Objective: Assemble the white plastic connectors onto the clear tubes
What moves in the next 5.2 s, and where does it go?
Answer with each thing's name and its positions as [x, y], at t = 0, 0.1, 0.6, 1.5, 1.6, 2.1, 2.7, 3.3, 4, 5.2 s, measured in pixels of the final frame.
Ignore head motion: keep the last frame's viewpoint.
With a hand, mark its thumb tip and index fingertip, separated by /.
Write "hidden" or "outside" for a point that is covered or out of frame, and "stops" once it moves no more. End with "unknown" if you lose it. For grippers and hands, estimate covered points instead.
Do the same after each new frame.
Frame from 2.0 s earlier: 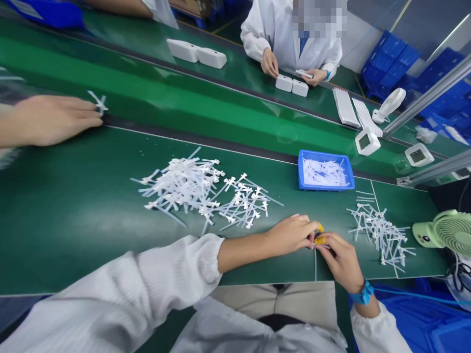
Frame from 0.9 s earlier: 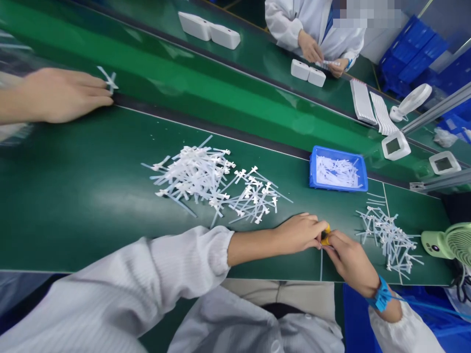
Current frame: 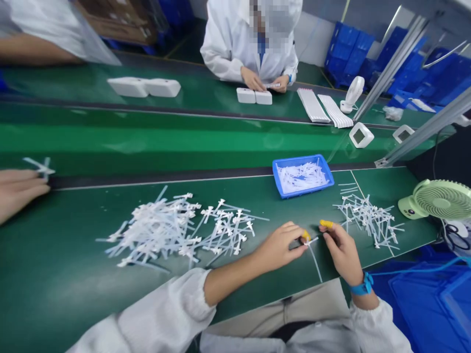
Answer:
white connector with clear tubes: [310, 247] [309, 243] [306, 237] [299, 233] [299, 231] hidden hidden hidden hidden hidden
white connector with long clear tube: hidden hidden hidden hidden hidden hidden hidden hidden [207, 194] [303, 224]
left hand: [306, 246]/[306, 245] [305, 240]/[305, 240] [304, 232]/[300, 233] [300, 229]/[299, 232] [300, 223]/[299, 225] [308, 201]/[312, 186] [240, 212]/[243, 208] [232, 210]/[239, 206] [220, 193]/[218, 187] [306, 224]/[307, 215]
right hand: [326, 233]/[320, 227] [322, 230]/[318, 225] [307, 233]/[304, 233] [302, 229]/[302, 234] [301, 228]/[301, 232] [293, 243]/[294, 247] [293, 244]/[291, 249] [291, 241]/[293, 247] [292, 241]/[293, 247] [308, 227]/[309, 220]

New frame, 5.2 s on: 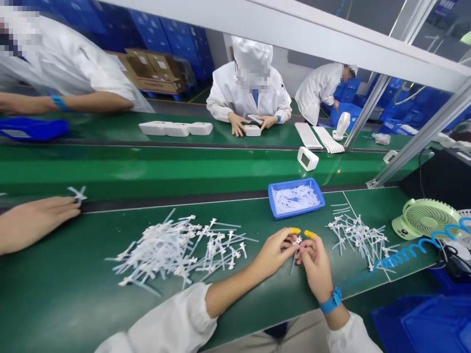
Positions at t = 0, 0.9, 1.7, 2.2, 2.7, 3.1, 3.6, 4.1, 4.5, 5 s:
white connector with long clear tube: [296, 245] [291, 236] [292, 262] [292, 262] [295, 262] [293, 261] [296, 272] stops
white connector with long clear tube: [300, 242] [312, 243] [313, 250] [305, 247] stops
short clear tube: hidden hidden hidden hidden hidden [303, 200] [302, 264] stops
left hand: [298, 244]/[300, 235] [290, 235]/[289, 226] [293, 256]/[299, 252] [292, 256]/[294, 258] [293, 255]/[296, 256] [291, 258]/[297, 257] [293, 267]/[301, 261] [293, 267]/[296, 266] [294, 266]/[295, 264] [298, 264]/[297, 259]
right hand: [300, 248]/[303, 240] [318, 244]/[314, 239] [313, 243]/[314, 247] [302, 207]/[298, 204] [303, 201]/[297, 201] [302, 204]/[304, 202] [306, 264]/[308, 266] [304, 265]/[304, 268] [304, 263]/[303, 264] [301, 263]/[303, 266]

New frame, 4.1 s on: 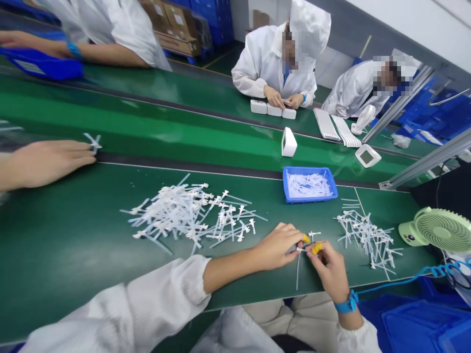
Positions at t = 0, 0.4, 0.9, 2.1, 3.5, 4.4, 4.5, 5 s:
left hand: [297, 251]/[300, 251] [297, 250]/[299, 249] [302, 250]/[301, 245] [301, 250]/[298, 246] [302, 252]/[299, 240] [302, 252]/[297, 240] stops
right hand: [308, 252]/[307, 254] [308, 250]/[306, 250] [305, 249]/[306, 253] [307, 249]/[305, 245] [303, 248]/[302, 246] [305, 247]/[302, 250] stops

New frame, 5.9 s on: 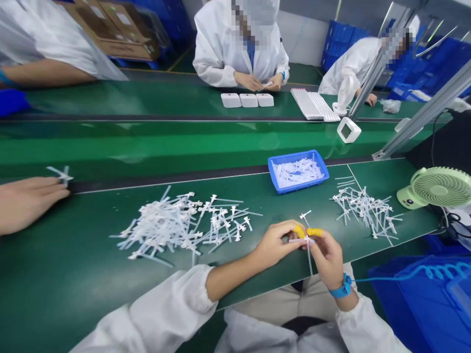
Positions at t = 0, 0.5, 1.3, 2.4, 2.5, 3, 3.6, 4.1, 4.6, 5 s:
white connector with long clear tube: [308, 244] [308, 242] [307, 238] [365, 222] hidden hidden hidden hidden hidden hidden
white connector with long clear tube: [304, 218] [304, 218] [304, 218] [304, 218] [304, 218] [309, 234] [309, 239] [305, 239] stops
left hand: [309, 242]/[304, 242] [306, 240]/[306, 241] [303, 235]/[300, 239] [302, 239]/[308, 225] [302, 239]/[309, 226] [299, 237]/[308, 229] [303, 243]/[306, 239] [301, 241]/[303, 241] [296, 238]/[303, 242] [297, 237]/[303, 241]
right hand: [309, 241]/[305, 235] [310, 239]/[305, 241] [310, 236]/[303, 236] [370, 216]/[365, 210] [353, 219]/[348, 212] [313, 230]/[304, 229] [301, 177]/[298, 181] [303, 177]/[297, 179] stops

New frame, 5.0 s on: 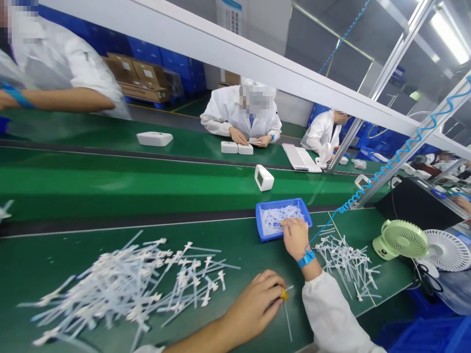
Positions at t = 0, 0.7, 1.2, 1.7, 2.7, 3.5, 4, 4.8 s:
short clear tube: hidden hidden hidden hidden [294, 213] [299, 242] [300, 246] [301, 258]
left hand: [277, 299]/[284, 304] [278, 299]/[285, 305] [280, 302]/[284, 305] [279, 302]/[283, 305] [279, 300]/[284, 305] [287, 296]/[298, 291] unknown
right hand: [287, 224]/[280, 227] [278, 225]/[272, 228] [277, 227]/[271, 233] [282, 224]/[274, 225] [297, 220]/[295, 218] [306, 253]/[301, 252] [307, 254]/[303, 253] [312, 258]/[303, 260]

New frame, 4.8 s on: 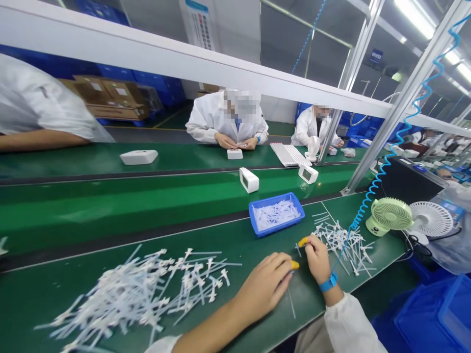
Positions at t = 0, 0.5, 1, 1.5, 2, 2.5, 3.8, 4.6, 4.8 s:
short clear tube: [297, 245] [293, 263] [290, 278] [289, 276] [289, 276] [289, 276] [289, 273] stops
left hand: [290, 275]/[298, 274] [281, 278]/[282, 280] [281, 280]/[281, 276] [283, 280]/[281, 277] [283, 282]/[281, 279] [284, 281]/[282, 278] [286, 280]/[284, 277] stops
right hand: [307, 243]/[299, 247] [301, 261]/[297, 268] [290, 269]/[291, 276] [289, 274]/[286, 272] [289, 275]/[287, 272] [292, 274]/[289, 271] [291, 270]/[291, 269] [291, 271]/[288, 273] [290, 273]/[288, 275]

